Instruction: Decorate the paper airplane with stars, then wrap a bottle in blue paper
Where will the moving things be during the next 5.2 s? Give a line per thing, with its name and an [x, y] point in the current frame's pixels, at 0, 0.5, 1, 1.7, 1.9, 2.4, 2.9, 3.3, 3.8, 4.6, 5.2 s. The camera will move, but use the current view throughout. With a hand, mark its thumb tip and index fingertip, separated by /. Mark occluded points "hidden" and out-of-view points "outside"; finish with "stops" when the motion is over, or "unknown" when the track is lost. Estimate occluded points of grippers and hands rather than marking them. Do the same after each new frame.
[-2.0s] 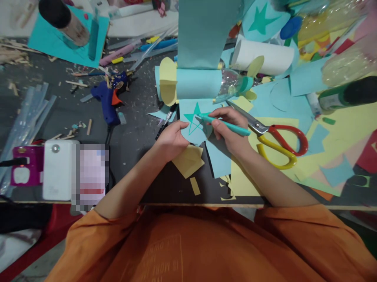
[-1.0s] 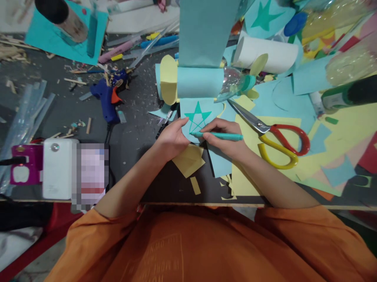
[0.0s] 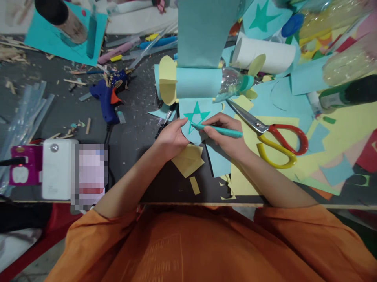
left hand: [188, 117]/[200, 107] [187, 118]/[200, 108] [187, 117]/[198, 105] [186, 119]/[194, 107] [185, 118]/[195, 107] [186, 118]/[194, 107] [185, 118]/[195, 106] [186, 118]/[194, 105] [186, 118]/[195, 108] stops
right hand: [200, 128]/[204, 129] [201, 127]/[205, 126] [200, 130]/[201, 131] [200, 133]/[204, 135] [200, 135]/[202, 137] [199, 133]/[201, 135] [202, 126]/[206, 129] [201, 129]/[203, 131] [198, 133]/[202, 136] [204, 125]/[207, 127] [203, 126]/[208, 130]

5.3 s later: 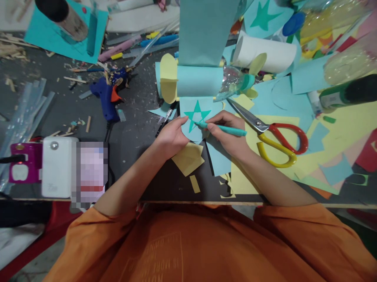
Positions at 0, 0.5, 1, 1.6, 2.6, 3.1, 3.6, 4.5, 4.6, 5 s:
teal marker pen: [220, 128] [220, 132] [218, 132] [222, 129] [224, 128] [222, 129] [224, 127] [234, 122] [228, 123] [227, 127]
left hand: [187, 117]/[194, 106] [186, 117]/[195, 106] [186, 117]/[196, 106] [187, 118]/[192, 104] [186, 117]/[194, 106] [188, 117]/[194, 104] [186, 117]/[193, 106] [186, 117]/[196, 105] [187, 116]/[199, 104] [189, 117]/[203, 109]
right hand: [203, 125]/[207, 128] [202, 130]/[205, 133] [199, 131]/[204, 134] [204, 124]/[209, 129] [206, 123]/[212, 130] [204, 126]/[210, 131] [207, 123]/[212, 128] [215, 115]/[212, 120] [212, 118]/[210, 119] [207, 123]/[208, 125]

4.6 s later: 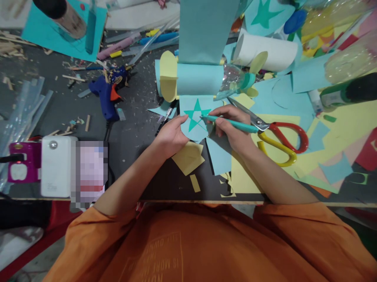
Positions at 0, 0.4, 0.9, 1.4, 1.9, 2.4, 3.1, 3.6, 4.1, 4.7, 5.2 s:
left hand: [187, 115]/[199, 103] [189, 116]/[203, 108] [190, 116]/[201, 107] [194, 119]/[203, 114] [186, 117]/[201, 109] [188, 116]/[200, 110] [188, 116]/[196, 107] stops
right hand: [212, 117]/[210, 118] [207, 122]/[208, 124] [203, 125]/[207, 126] [205, 122]/[209, 125] [205, 123]/[209, 126] [206, 122]/[210, 125] [204, 123]/[210, 126] [206, 121]/[211, 124] [206, 121]/[211, 124] [207, 119]/[213, 123] [206, 122]/[212, 125]

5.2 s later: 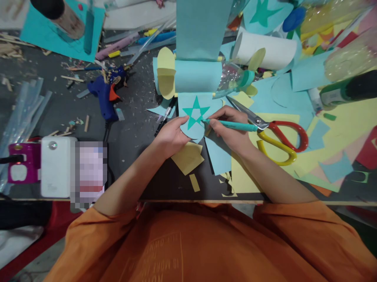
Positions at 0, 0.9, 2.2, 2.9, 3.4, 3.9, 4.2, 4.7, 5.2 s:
teal marker pen: [230, 124] [230, 125] [232, 117] [232, 119] [231, 118] [230, 118] [229, 120] [233, 117] [233, 119]
right hand: [205, 121]/[211, 125] [204, 121]/[211, 126] [210, 115]/[213, 118] [209, 119]/[215, 124] [209, 115]/[215, 121] [207, 118]/[212, 122] [206, 120]/[212, 124] [213, 114]/[217, 119] [208, 118]/[215, 123]

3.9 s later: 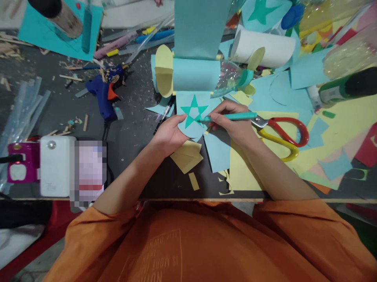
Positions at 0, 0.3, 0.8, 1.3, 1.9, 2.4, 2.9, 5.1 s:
teal marker pen: [229, 117] [228, 118] [232, 115] [231, 117] [232, 116] [231, 117] [233, 115] [220, 113]
right hand: [205, 116]/[211, 121] [204, 118]/[210, 123] [211, 112]/[215, 118] [207, 116]/[214, 122] [211, 113]/[215, 118] [212, 119]/[214, 122] [214, 113]/[216, 118] [213, 110]/[209, 110]

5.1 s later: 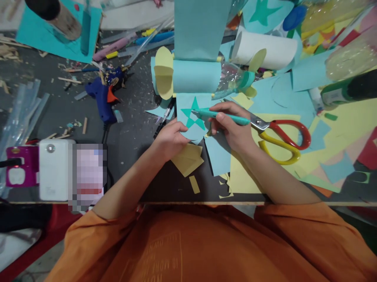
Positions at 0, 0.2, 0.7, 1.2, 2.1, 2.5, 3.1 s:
right hand: [214, 114]/[210, 113] [211, 115]/[210, 115] [207, 118]/[208, 119] [210, 118]/[208, 119] [206, 120]/[207, 120] [213, 115]/[212, 116] [209, 117]/[208, 119]

